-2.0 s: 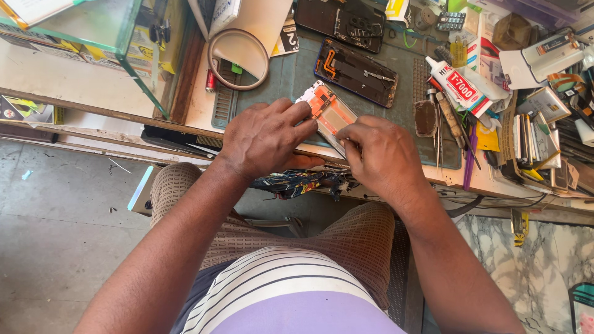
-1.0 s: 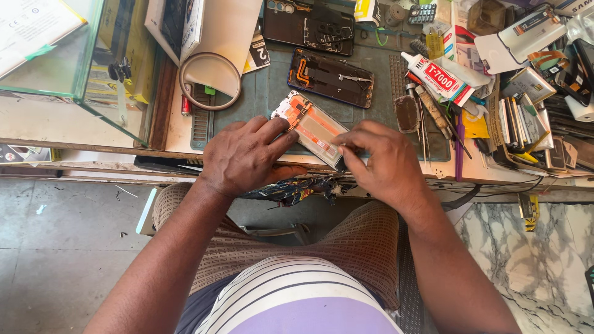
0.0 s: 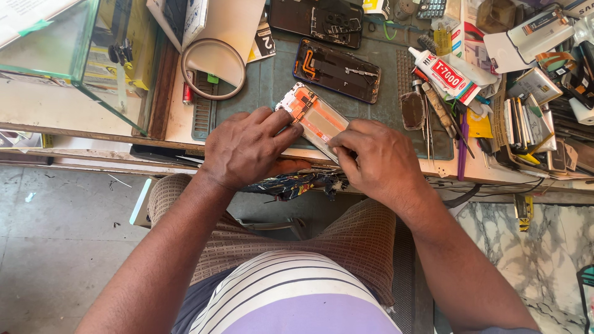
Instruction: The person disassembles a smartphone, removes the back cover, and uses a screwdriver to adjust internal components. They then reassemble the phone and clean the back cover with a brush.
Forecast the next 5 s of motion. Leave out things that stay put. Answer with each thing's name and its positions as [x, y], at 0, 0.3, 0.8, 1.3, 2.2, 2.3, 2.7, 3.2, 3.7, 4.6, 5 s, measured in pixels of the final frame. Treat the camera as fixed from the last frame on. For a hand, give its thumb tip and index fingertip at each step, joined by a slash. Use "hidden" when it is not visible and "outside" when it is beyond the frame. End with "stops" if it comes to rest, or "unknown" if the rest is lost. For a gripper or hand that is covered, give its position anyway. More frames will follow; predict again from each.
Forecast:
small metal blade: hidden hidden hidden hidden hidden hidden hidden hidden [325, 116] [306, 119] [304, 122]
right hand: [337, 150]/[338, 145] [337, 151]/[336, 144] [340, 155]/[338, 149] [343, 159]/[344, 152] [352, 167]/[347, 160] [353, 166]/[348, 159] [356, 159]/[350, 157] [358, 156]/[351, 150] [331, 120]/[331, 112] [318, 124]/[318, 118] [316, 125]/[316, 121]

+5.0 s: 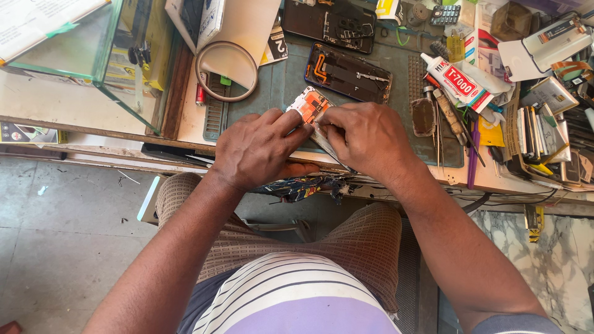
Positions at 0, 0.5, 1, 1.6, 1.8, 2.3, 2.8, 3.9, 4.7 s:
small metal blade: [314, 124] hidden hidden hidden hidden hidden hidden [331, 142] [335, 142]
right hand: [327, 128]/[326, 124] [327, 132]/[327, 127] [328, 129]/[330, 125] [326, 126]/[328, 120] [325, 129]/[327, 123] [328, 134]/[334, 131] [328, 136]/[332, 134] [339, 146]/[341, 141] [349, 150]/[348, 145]

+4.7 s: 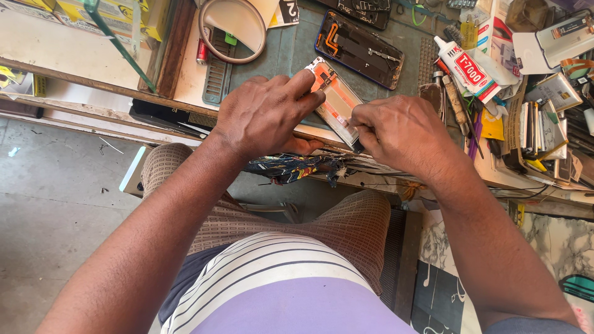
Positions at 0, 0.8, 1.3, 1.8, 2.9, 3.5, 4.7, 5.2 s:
small metal blade: [347, 122] [349, 122] [350, 116] [352, 110] [339, 117] [344, 124] hidden hidden
right hand: [361, 131]/[361, 126] [364, 131]/[362, 126] [365, 133]/[366, 124] [361, 122]/[366, 115] [349, 127]/[354, 122] [357, 134]/[357, 129] [367, 139]/[366, 132] [369, 142]/[367, 136]

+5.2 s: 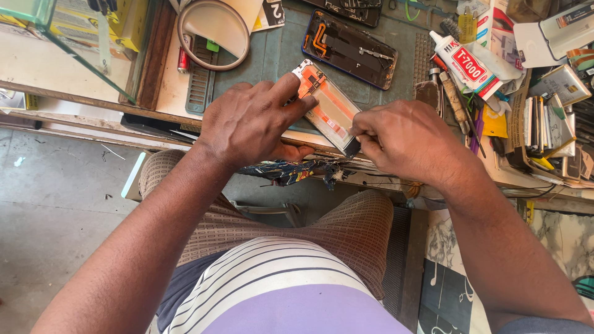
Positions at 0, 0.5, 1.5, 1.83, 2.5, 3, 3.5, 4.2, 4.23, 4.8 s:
small metal blade: hidden hidden [348, 114] [350, 84] [318, 91] [317, 90] [394, 107] hidden hidden hidden
left hand: [302, 159]/[312, 98] [300, 159]/[312, 98] [311, 152]/[299, 105] [310, 151]/[299, 105] [311, 151]/[294, 108] [311, 151]/[291, 110] [314, 152]/[304, 102] [311, 153]/[302, 106] [311, 153]/[303, 105] [309, 152]/[298, 106]
right hand: [365, 141]/[364, 135] [366, 142]/[363, 139] [356, 123]/[357, 113] [359, 89]/[362, 83] [332, 92]/[334, 85] [328, 90]/[328, 84] [421, 101]/[414, 94] [469, 131]/[478, 124] [469, 133]/[479, 125] [477, 98]/[482, 91]

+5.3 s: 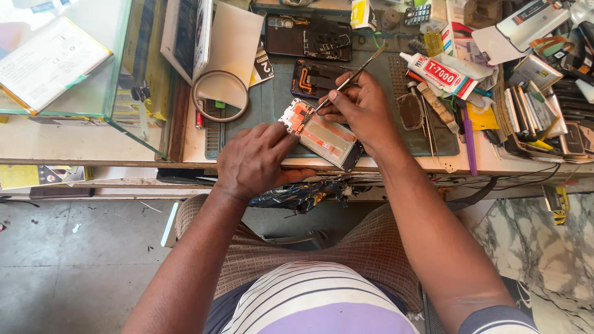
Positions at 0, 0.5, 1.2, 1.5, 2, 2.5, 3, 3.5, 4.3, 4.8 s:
long metal pry tool: [344, 84] [339, 86] [338, 88] [314, 109] [313, 123] [326, 133] [341, 124] [350, 121] [340, 130] [338, 129]
right hand: [332, 92]/[337, 82] [329, 94]/[333, 86] [335, 93]/[336, 84] [316, 123]/[307, 116] [311, 131]/[308, 121] [330, 132]/[322, 122] [336, 134]/[337, 120] [339, 129]/[344, 125] [341, 149]/[330, 122] [340, 144]/[335, 135]

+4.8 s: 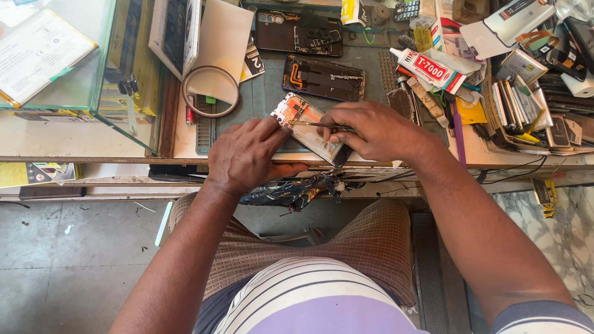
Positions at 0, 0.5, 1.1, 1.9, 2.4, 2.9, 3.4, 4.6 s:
long metal pry tool: [329, 125] [337, 123] [345, 122] [339, 128] [341, 138] [343, 131] [341, 139] [363, 113]
left hand: [303, 172]/[288, 130] [303, 174]/[287, 132] [318, 136]/[310, 129] [308, 118]/[304, 127] [309, 122]/[304, 126] [306, 120]/[301, 122] [303, 121]/[300, 124] [321, 146]/[319, 139]
right hand: [332, 140]/[328, 131] [337, 138]/[333, 124] [337, 130]/[329, 112] [327, 145]/[335, 140] [338, 151]/[347, 142] [335, 152]/[337, 137] [338, 151]/[338, 141] [363, 125]/[358, 111]

